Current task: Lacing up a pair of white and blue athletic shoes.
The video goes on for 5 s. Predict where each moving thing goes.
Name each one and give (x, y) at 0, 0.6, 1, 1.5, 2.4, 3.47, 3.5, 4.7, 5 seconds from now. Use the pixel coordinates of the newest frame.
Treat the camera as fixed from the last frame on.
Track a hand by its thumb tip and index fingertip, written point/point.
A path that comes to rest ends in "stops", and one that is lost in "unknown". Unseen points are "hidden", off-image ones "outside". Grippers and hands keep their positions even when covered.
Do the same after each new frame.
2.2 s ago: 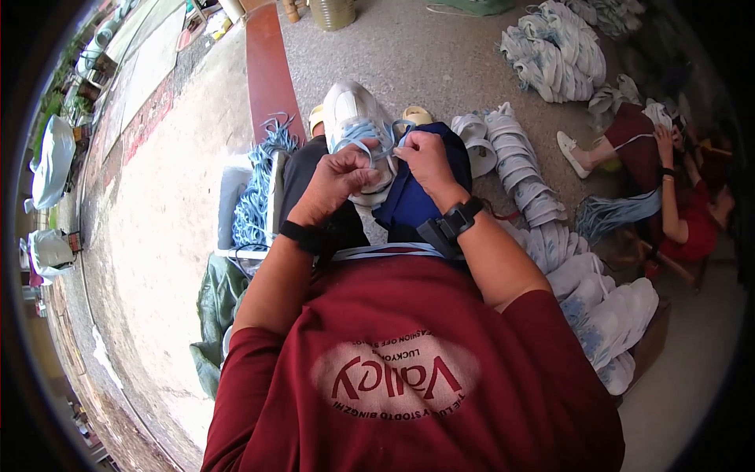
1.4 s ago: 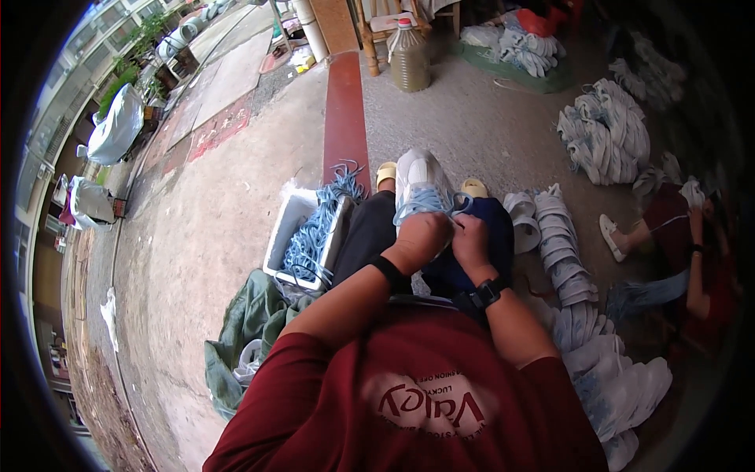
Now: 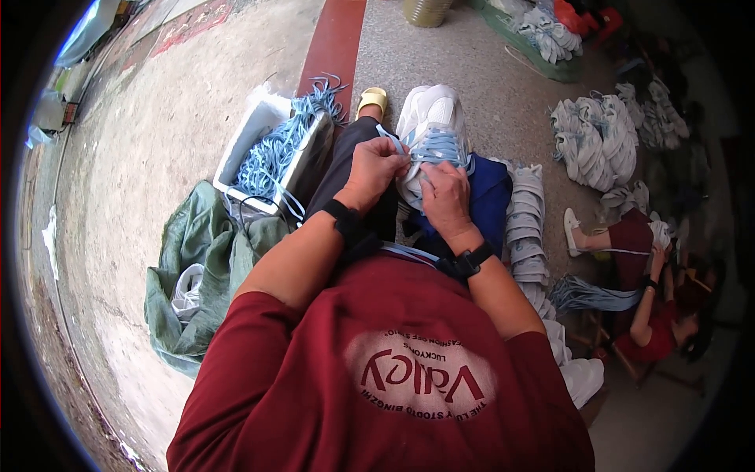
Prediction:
white and blue shoe upper: (436, 147) (437, 144) (435, 144) (436, 142) (435, 153) (516, 156) (516, 157) hidden hidden
stack of white shoe uppers: (413, 104) (413, 104) (413, 104) (413, 104) (413, 104) (440, 135) stops
light blue shoelace: (436, 146) (436, 146) (434, 146) (435, 143) (437, 144) (538, 147) (537, 148) hidden hidden
left hand: (408, 156)/(408, 153) (410, 160)/(400, 162) (411, 169)/(399, 167) (404, 160)/(403, 157) (408, 159)/(401, 134) (408, 178)/(417, 156) (404, 171)/(412, 145) (448, 176)/(447, 151) (453, 172)/(445, 140)
right hand: (425, 181)/(424, 166) (426, 177)/(421, 166) (426, 176)/(420, 166) (418, 167)/(418, 170) (418, 203)/(424, 197) (540, 181)/(538, 180) (539, 181)/(538, 179) (443, 153)/(465, 139) (449, 169)/(469, 148)

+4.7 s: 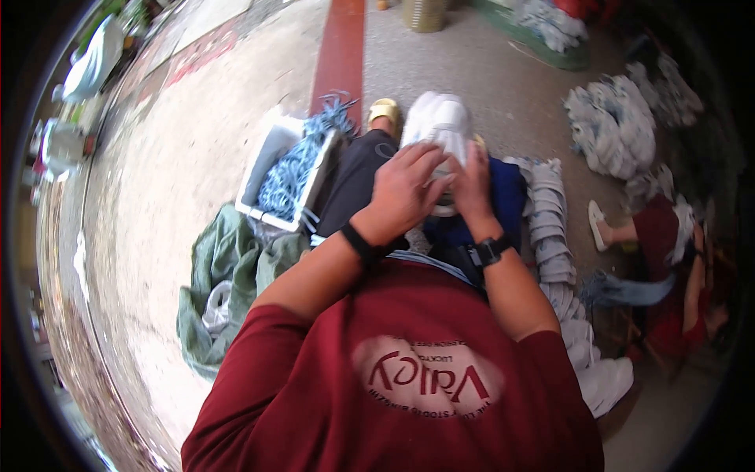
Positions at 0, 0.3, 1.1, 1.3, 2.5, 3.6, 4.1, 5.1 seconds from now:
stack of white shoe uppers: (439, 136) (440, 139) (440, 151) (440, 151) (440, 151) (437, 155) (432, 160) (430, 159)
light blue shoelace: hidden hidden (410, 253) (425, 244) (403, 192) (358, 175) (352, 174) (437, 146)
left hand: (448, 182)/(444, 158) (456, 177)/(446, 146) (408, 179)/(407, 187) (424, 212)/(424, 212) (311, 159)/(304, 147) (433, 142)/(433, 149) (427, 143)/(427, 149) (428, 146)/(424, 146)
right hand: (446, 158)/(468, 142) (454, 174)/(474, 150) (439, 261)/(441, 261) (461, 247)/(460, 250) (439, 194)/(440, 195) (449, 144)/(454, 147) (444, 149)/(451, 148) (448, 159)/(450, 150)

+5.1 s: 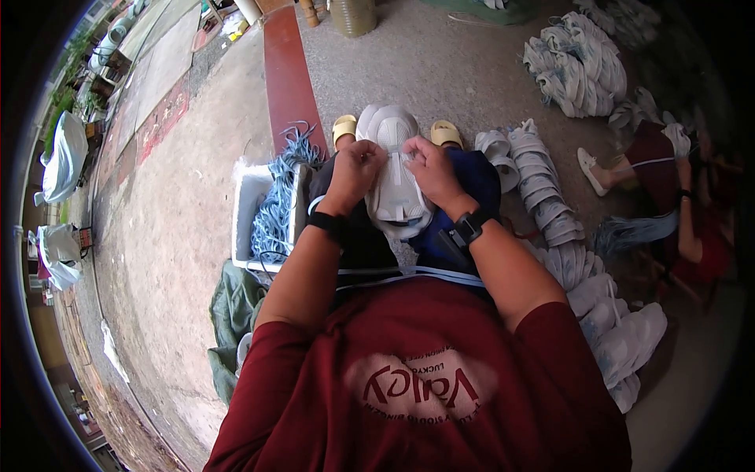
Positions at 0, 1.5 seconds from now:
light blue shoelace: (394, 155) (344, 168)
left hand: (385, 158)/(382, 158) (228, 186)/(230, 187)
right hand: (408, 164)/(408, 154) (436, 147)/(437, 150)

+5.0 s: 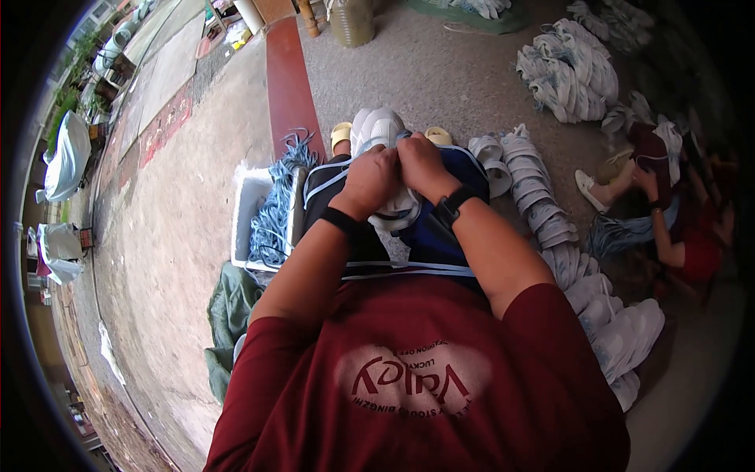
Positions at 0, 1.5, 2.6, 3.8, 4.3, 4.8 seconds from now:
stack of white shoe uppers: (383, 147) (376, 158) (390, 168) (391, 166) (394, 165) (390, 145)
light blue shoelace: (330, 177) (402, 190) (365, 161) (377, 145) (319, 174) (328, 165)
left hand: (396, 164)/(395, 159) (392, 155)/(384, 154) (314, 176)/(320, 176) (370, 148)/(366, 148) (379, 154)/(376, 157) (393, 158)/(389, 158)
right hand: (401, 156)/(402, 153) (395, 153)/(388, 150) (383, 163)/(388, 160) (385, 161)/(382, 144) (398, 159)/(392, 151) (394, 153)/(396, 149)

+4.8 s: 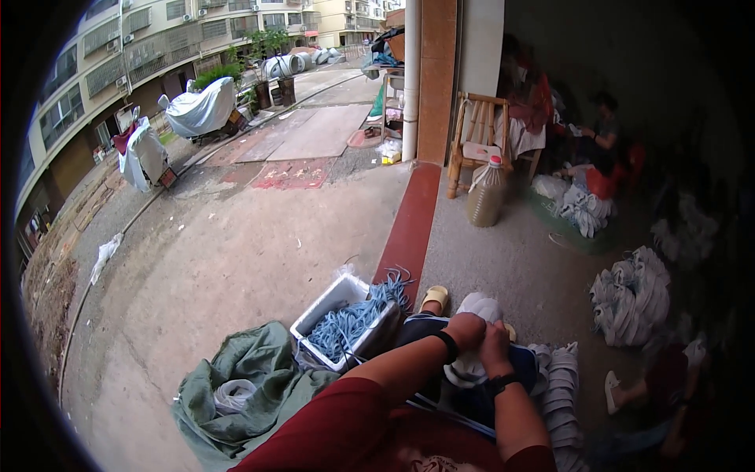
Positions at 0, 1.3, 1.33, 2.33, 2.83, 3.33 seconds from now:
stack of white shoe uppers: (475, 324) (471, 337) (471, 337) (470, 342) (474, 341) (476, 338)
light blue shoelace: (427, 316) (485, 326) (486, 328) (476, 324) (473, 326) (506, 343)
left hand: (476, 335)/(472, 334) (463, 338)/(465, 333) (463, 339)/(466, 333) (464, 331)/(460, 329) (467, 329)/(460, 324) (474, 352)/(476, 348)
right hand: (478, 332)/(481, 330) (469, 348)/(472, 346) (470, 352)/(473, 350) (484, 317)/(486, 321) (479, 313)/(477, 323) (563, 328)/(554, 334)

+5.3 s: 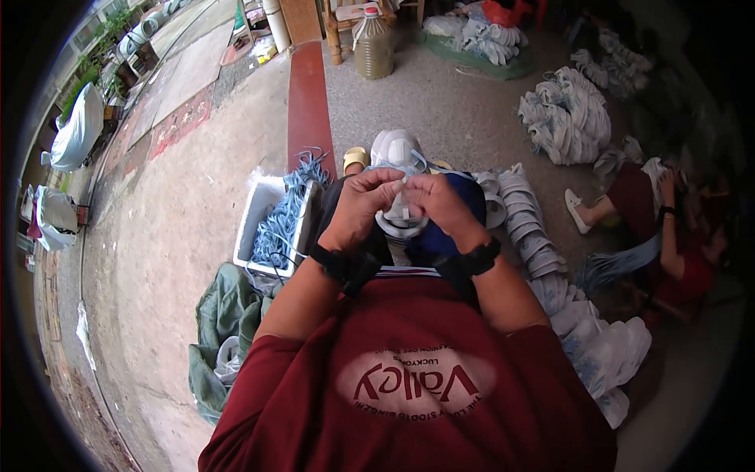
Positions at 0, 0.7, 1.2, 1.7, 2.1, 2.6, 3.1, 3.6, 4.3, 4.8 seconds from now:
stack of white shoe uppers: (399, 171) (400, 187) (395, 187) (396, 178) stops
light blue shoelace: (409, 169) (476, 110) (410, 240) (396, 207) (392, 204) (394, 208) (397, 219) stops
left hand: (399, 187)/(402, 183) (417, 171)/(411, 151) (440, 253)/(427, 249) (433, 234)/(423, 232) (436, 222)/(417, 239) (433, 219)/(422, 233) (431, 244)/(413, 263) (430, 234)/(417, 251) (423, 224)/(405, 246) (428, 227)/(406, 247)
right hand: (404, 192)/(406, 201) (454, 12)/(440, 33) (390, 156)/(389, 155) (398, 158)/(396, 159) (398, 166)/(395, 163) (389, 169)/(397, 164) (390, 176)/(402, 173) (386, 175)/(394, 170) (390, 151)/(389, 153) (394, 164)/(396, 165)

